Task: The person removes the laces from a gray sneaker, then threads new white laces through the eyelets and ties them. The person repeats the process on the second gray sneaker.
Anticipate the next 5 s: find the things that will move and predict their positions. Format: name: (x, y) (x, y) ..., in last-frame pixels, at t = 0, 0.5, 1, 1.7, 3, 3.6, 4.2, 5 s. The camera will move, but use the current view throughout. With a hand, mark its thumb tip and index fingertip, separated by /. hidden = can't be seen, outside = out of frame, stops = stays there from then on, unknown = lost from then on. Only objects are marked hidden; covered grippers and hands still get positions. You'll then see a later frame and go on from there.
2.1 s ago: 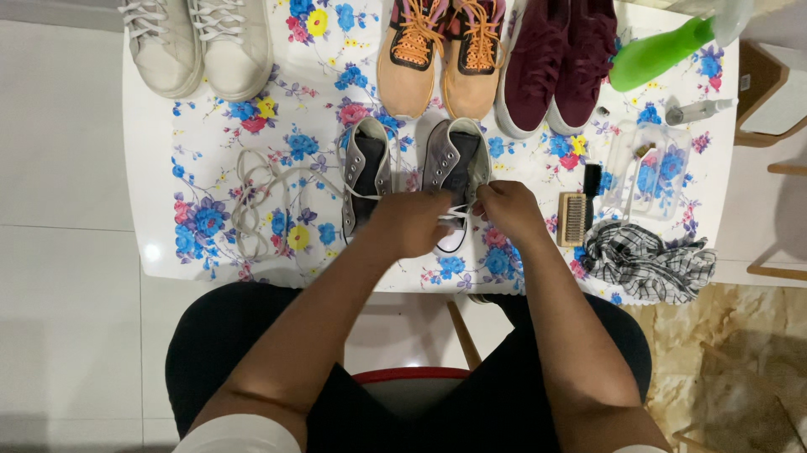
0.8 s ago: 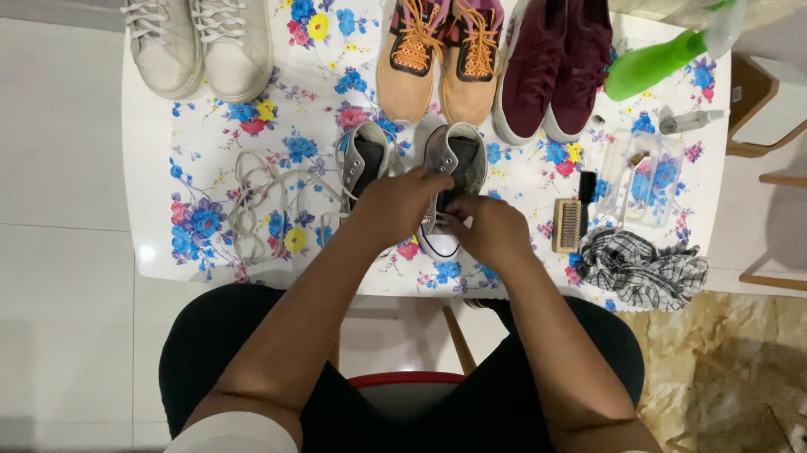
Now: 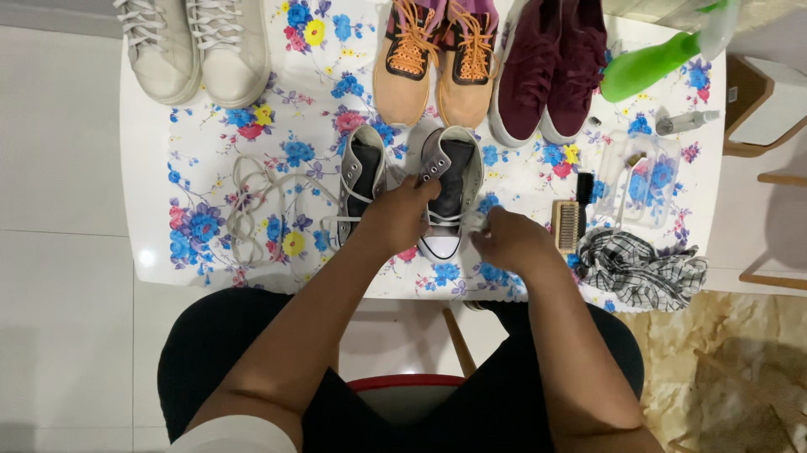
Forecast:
gray high-top sneaker: (449, 190) (449, 188) (448, 190) (446, 202) (448, 196) (449, 199) (447, 196) (446, 208)
white shoelace: (450, 220) (436, 219) (448, 217) (443, 230) (445, 225) (445, 231) (439, 226) (436, 235)
left hand: (422, 225)/(435, 195) (424, 225)/(437, 196) (422, 223)/(435, 193) (409, 284)/(417, 257) (431, 275)/(445, 257) (419, 256)/(423, 229) (423, 246)/(418, 249) (411, 243)/(412, 242)
right hand: (485, 239)/(493, 238) (443, 222)/(445, 213) (504, 219)/(536, 209) (496, 247)/(498, 243) (477, 242)/(476, 236) (526, 230)/(535, 222) (423, 257)/(470, 214) (413, 271)/(456, 240)

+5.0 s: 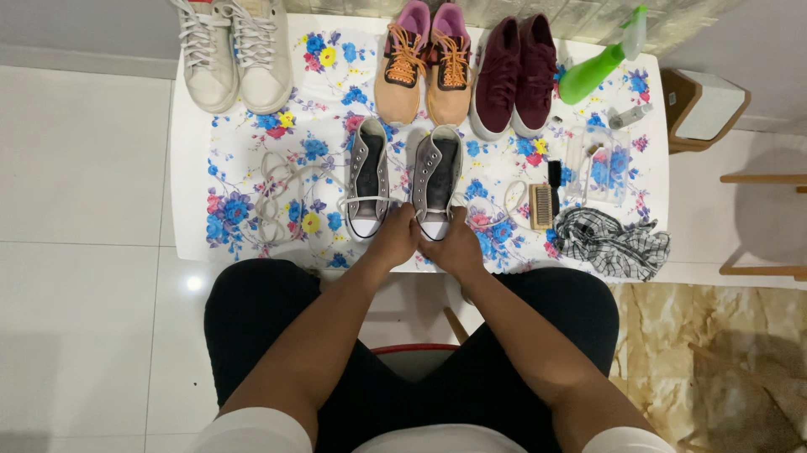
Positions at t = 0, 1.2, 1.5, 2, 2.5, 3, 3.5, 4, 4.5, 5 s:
white shoelace: (431, 211) (415, 210) (375, 197) (398, 206) (398, 204) (408, 209) (392, 204) (356, 181) (361, 194) (242, 174)
left hand: (410, 218)/(411, 219) (390, 218)/(389, 219) (290, 185)/(296, 186) (407, 220)/(414, 203) (380, 204)/(381, 205) (386, 201)/(388, 180) (373, 200)/(376, 202) (373, 203)/(370, 178) (391, 212)/(393, 213) (228, 163)/(232, 173)

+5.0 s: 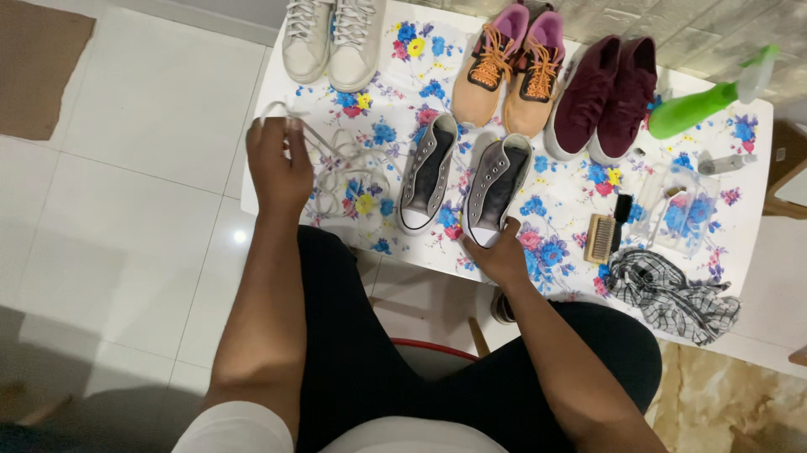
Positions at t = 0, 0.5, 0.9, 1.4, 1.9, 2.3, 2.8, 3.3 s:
gray high-top sneaker: (497, 189) (509, 188) (510, 190) (511, 192) (511, 191) (509, 192) (517, 187) (527, 194)
gray high-top sneaker: (427, 174) (427, 174) (434, 176) (457, 183) (483, 197) (479, 203) (492, 158) (513, 228)
white shoelace: (315, 141) (335, 144) (341, 154) stops
left hand: (308, 127)/(309, 137) (366, 183)/(352, 150) (427, 219)/(400, 183) (436, 207)/(424, 215) (443, 213)/(437, 208) (433, 250)/(426, 216) (459, 228)/(440, 206) (488, 212)/(474, 196)
right hand: (459, 237)/(504, 221) (469, 233)/(510, 227) (472, 237)/(514, 229) (474, 237)/(515, 228) (473, 246)/(515, 227) (477, 255)/(515, 227) (502, 228)/(509, 235) (528, 244)/(525, 241)

